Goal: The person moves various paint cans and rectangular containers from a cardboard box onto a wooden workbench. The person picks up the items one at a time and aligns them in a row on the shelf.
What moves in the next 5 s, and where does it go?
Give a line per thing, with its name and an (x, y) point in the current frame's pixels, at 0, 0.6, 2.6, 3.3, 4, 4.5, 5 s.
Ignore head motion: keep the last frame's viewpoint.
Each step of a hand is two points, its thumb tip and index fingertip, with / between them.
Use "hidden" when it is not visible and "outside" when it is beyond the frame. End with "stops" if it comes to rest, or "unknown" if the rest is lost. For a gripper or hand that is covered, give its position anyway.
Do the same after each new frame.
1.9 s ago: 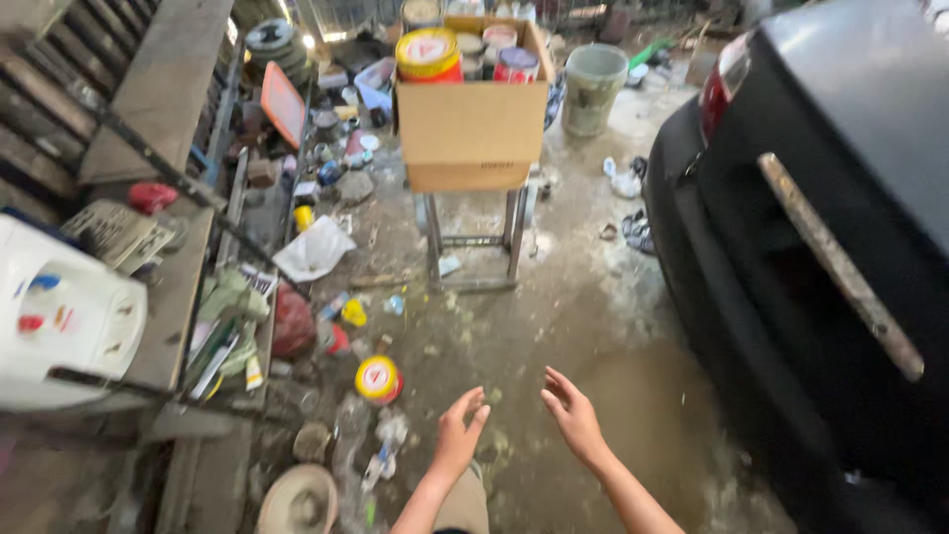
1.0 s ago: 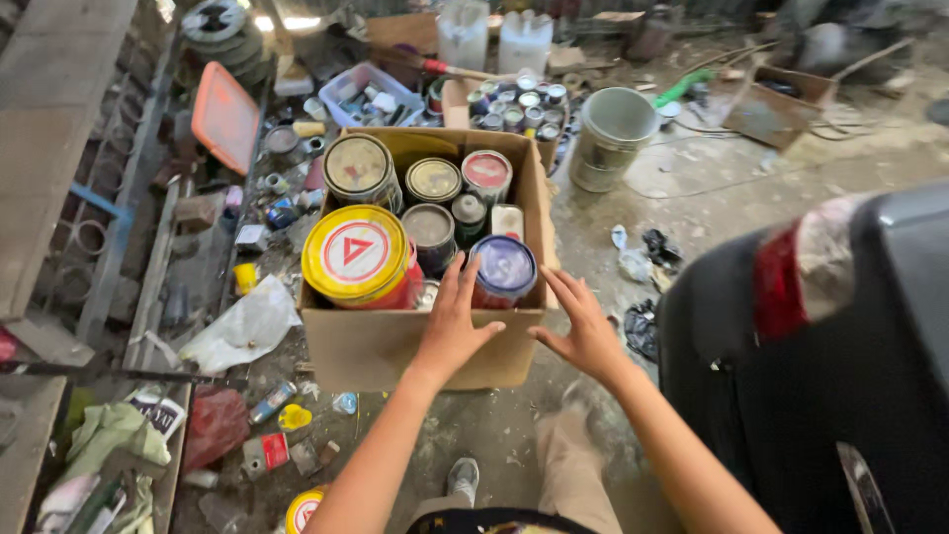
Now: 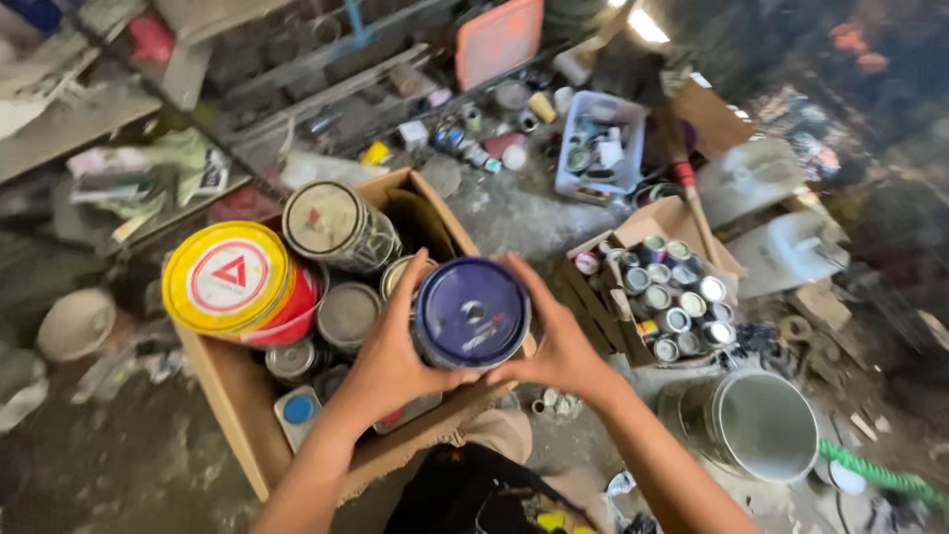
red and white can with navy lid: (470, 313) (487, 124) outside outside stops
large red putty can with yellow lid: (245, 286) (245, 286) (245, 286) (245, 286) (245, 286) (161, 290) (61, 244)
left hand: (469, 380)/(414, 254) (503, 176)/(439, 112) outside outside (263, 282)/(193, 315) (261, 305)/(166, 367) (185, 261)/(18, 337)
right hand: (488, 392)/(510, 260) (516, 179)/(493, 96) unknown

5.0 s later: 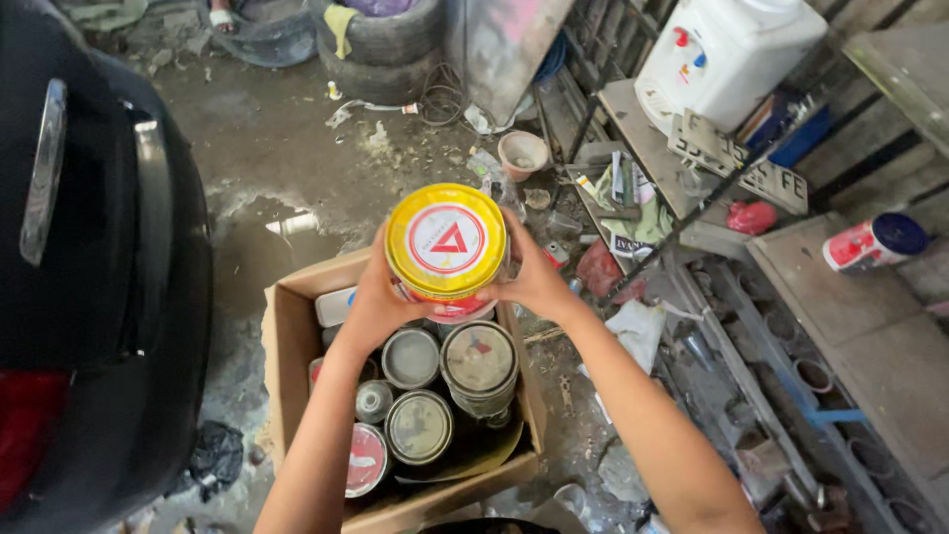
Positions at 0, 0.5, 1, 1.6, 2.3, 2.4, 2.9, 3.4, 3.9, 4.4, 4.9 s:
large red putty can with yellow lid: (446, 251) (706, 293) (907, 441) (914, 378) outside outside outside outside stops
dark paint-streaked can with cream lid: (479, 368) (479, 368) (479, 368) (479, 368) (479, 368) (479, 368) (479, 368) (479, 368) (479, 368) (488, 377) (576, 397)
left hand: (442, 311)/(399, 217) (670, 355)/(675, 228) (856, 470)/(893, 372) (866, 387)/(906, 323) (944, 327)/outside (948, 323)/outside (937, 324)/outside (762, 407)/(756, 369) (528, 468)/(514, 439) (482, 424)/(440, 352) (554, 443)/(525, 358)
right hand: (479, 299)/(503, 208) (700, 359)/(768, 275) (875, 492)/outside (900, 413)/outside outside outside outside (777, 405)/(803, 387) (576, 436)/(585, 374) (494, 416)/(527, 333) (564, 455)/(616, 355)

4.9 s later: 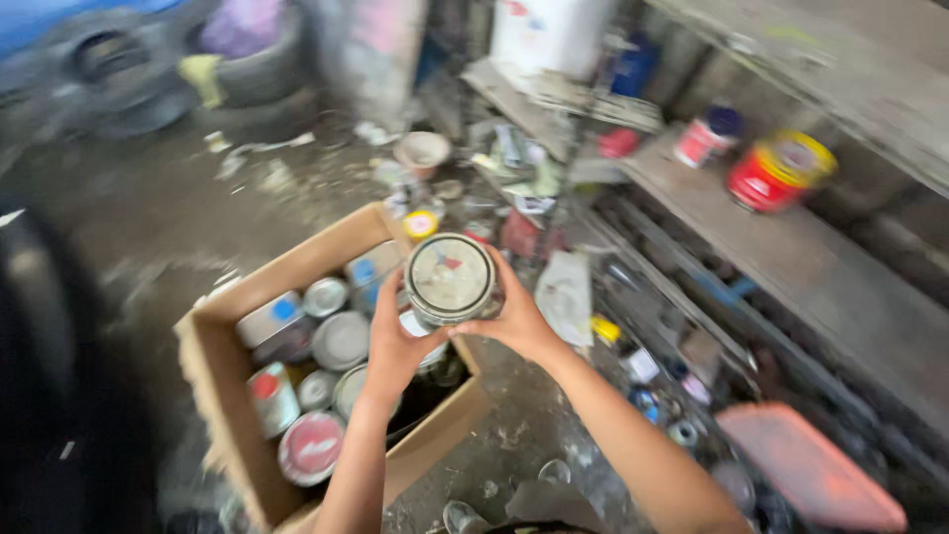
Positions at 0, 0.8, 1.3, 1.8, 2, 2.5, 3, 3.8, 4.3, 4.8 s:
dark paint-streaked can with cream lid: (451, 282) (777, 294) (823, 247) (833, 222) (836, 219) (810, 240) stops
small grey can: (341, 340) (341, 340) (341, 340) (341, 340) (341, 340) (341, 340) (341, 340) (314, 356) (291, 355) (506, 372)
left hand: (454, 332)/(407, 270) (761, 318)/(758, 260) (809, 262)/(813, 220) (823, 234)/(829, 193) (826, 230)/(832, 189) (733, 280)/(723, 247) (521, 367)/(508, 340) (324, 390)/(295, 334) (314, 391)/(280, 327) (496, 415)/(483, 331)
right hand: (461, 335)/(483, 250) (763, 319)/(817, 290) (809, 262)/(863, 251) (826, 231)/(863, 222) (830, 227)/(867, 217) (751, 271)/(785, 265) (511, 345)/(510, 312) (355, 368)/(332, 318) (337, 382)/(326, 313) (495, 420)/(540, 342)

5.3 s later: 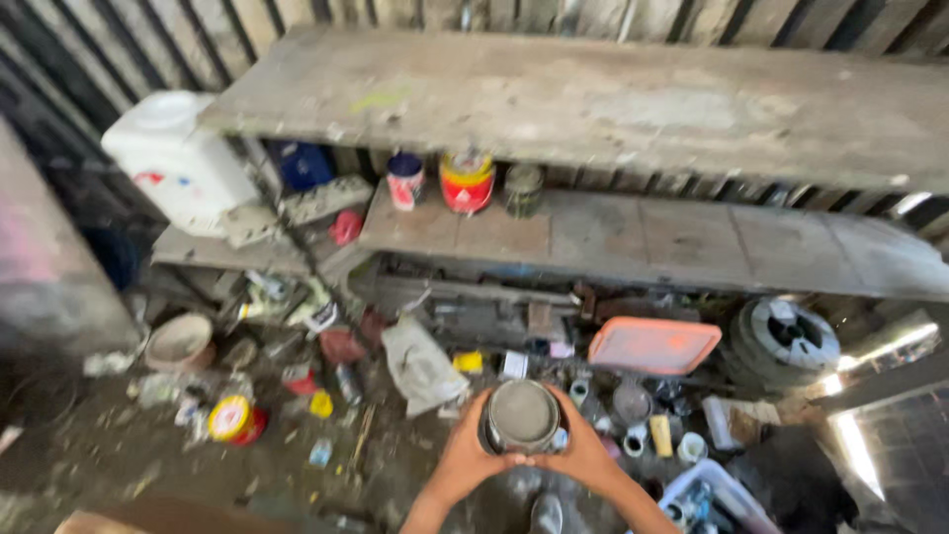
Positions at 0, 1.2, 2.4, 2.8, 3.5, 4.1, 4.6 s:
small grey can: (522, 417) (569, 219) (562, 193) stops
white-lidded can with white drips: outside outside outside outside outside outside (573, 411)
left hand: (520, 457)/(491, 388) (571, 227)/(559, 202) (508, 365)/(485, 341) outside outside outside (563, 463)/(526, 374)
right hand: (525, 458)/(542, 380) (571, 231)/(585, 203) (497, 348)/(495, 317) (344, 513)/(313, 472) outside outside/(280, 489) (578, 460)/(599, 366)

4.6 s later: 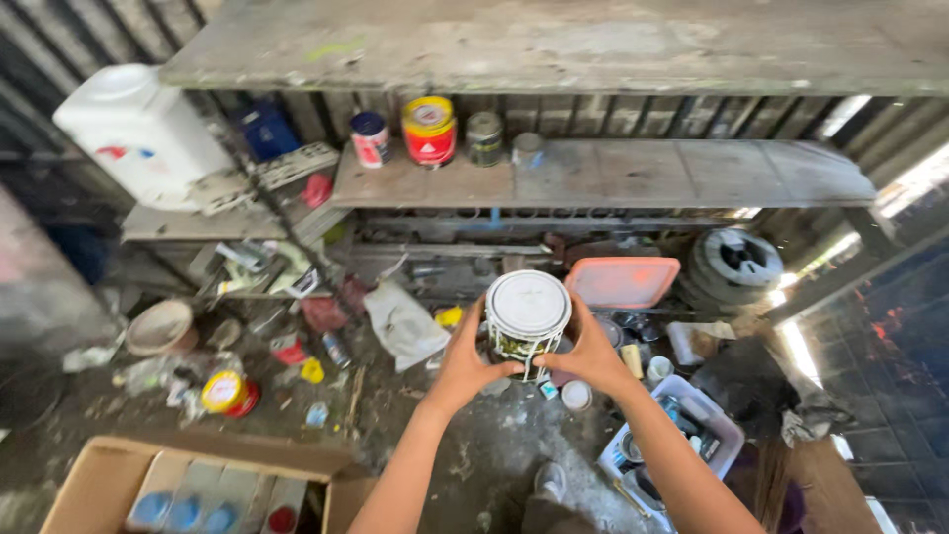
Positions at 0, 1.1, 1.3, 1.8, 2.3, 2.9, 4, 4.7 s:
white-lidded can with white drips: (526, 319) (594, 155) (591, 150) (586, 147) (580, 128) stops
black can with beige lid: outside outside outside outside outside outside (251, 504) (343, 381)
left hand: (520, 368)/(485, 293) (590, 181)/(570, 149) (589, 173)/(569, 143) (582, 165)/(566, 138) (569, 217)/(550, 194) (386, 403)/(357, 385) outside/(155, 505) (353, 441)/(269, 376)
right hand: (534, 363)/(551, 284) (599, 176)/(617, 151) (595, 165)/(613, 144) (589, 159)/(605, 138) (582, 206)/(594, 195) (411, 372)/(394, 351) (270, 521)/(202, 480) (377, 408)/(345, 329)

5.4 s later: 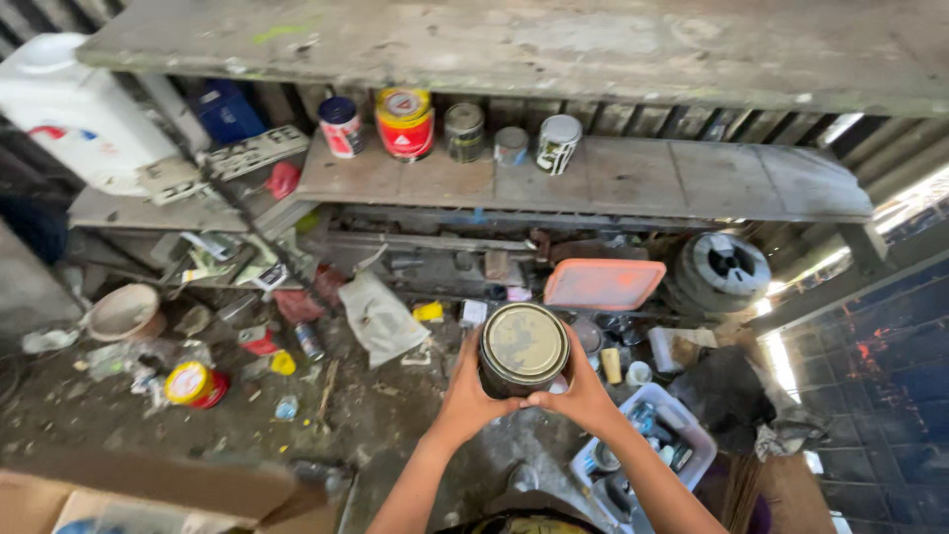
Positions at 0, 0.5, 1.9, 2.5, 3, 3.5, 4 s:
black can with beige lid: (523, 352) (623, 258) (625, 132) (613, 130) stops
left hand: (526, 402)/(483, 322) (612, 306)/(589, 239) (624, 152)/(601, 123) (613, 204)/(600, 182) (469, 361)/(442, 334) outside outside
right hand: (530, 401)/(553, 319) (612, 304)/(643, 248) (626, 144)/(645, 120) (623, 198)/(638, 179) (485, 338)/(476, 310) outside/(192, 508) outside

